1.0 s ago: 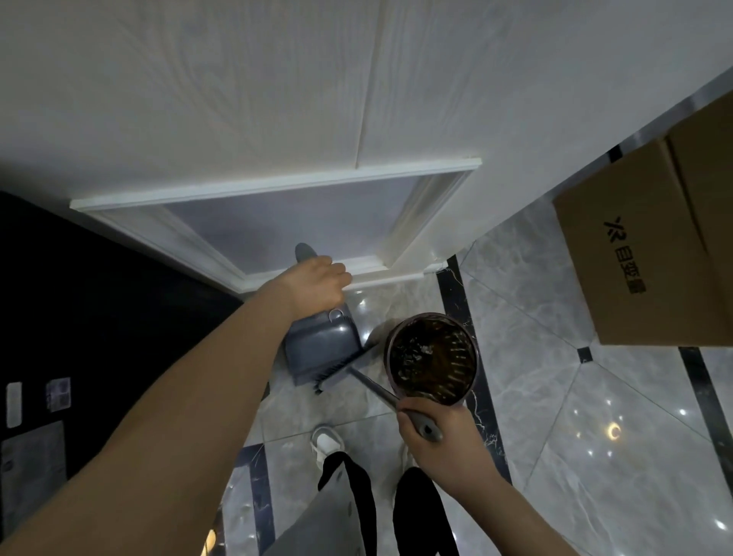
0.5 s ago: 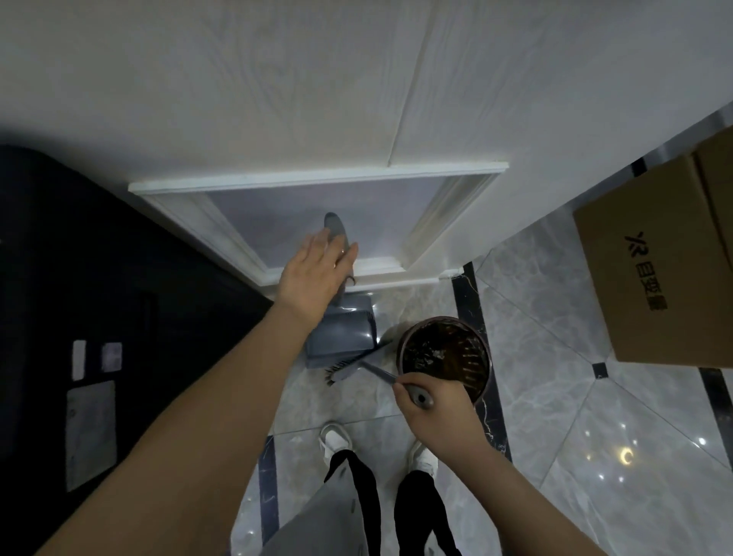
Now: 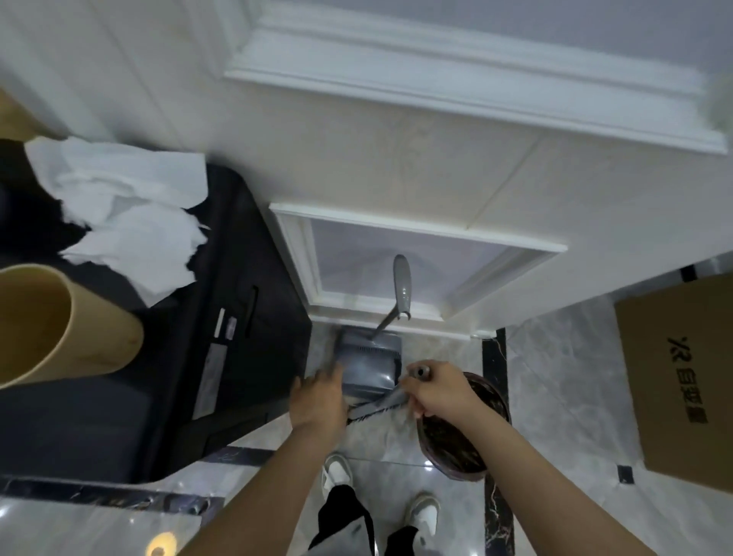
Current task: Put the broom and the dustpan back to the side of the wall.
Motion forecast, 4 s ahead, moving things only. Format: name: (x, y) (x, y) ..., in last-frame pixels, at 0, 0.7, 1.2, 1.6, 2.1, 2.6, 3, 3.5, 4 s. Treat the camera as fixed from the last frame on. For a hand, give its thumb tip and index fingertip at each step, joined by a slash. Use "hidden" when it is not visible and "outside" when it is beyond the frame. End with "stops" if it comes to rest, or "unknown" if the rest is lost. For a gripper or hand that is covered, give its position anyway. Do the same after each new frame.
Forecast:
gray broom: (392, 397) (380, 352) (367, 360) (370, 363) (394, 400) (402, 354) (401, 338) (402, 324) (408, 325)
left hand: (340, 391)/(337, 355) (309, 432)/(307, 428) (310, 425)/(310, 423) (305, 429)/(303, 429) (344, 392)/(340, 359) (405, 363)/(405, 355) (401, 341)/(399, 338) (408, 327)/(402, 325) (415, 329)/(407, 329)
right hand: (402, 379)/(406, 381) (391, 317)/(400, 322) (369, 328)/(378, 331) (381, 336)/(378, 343) (403, 376)/(405, 369) (413, 346)/(417, 332) (435, 336)/(435, 322) (474, 372)/(468, 370) (498, 390)/(491, 388)

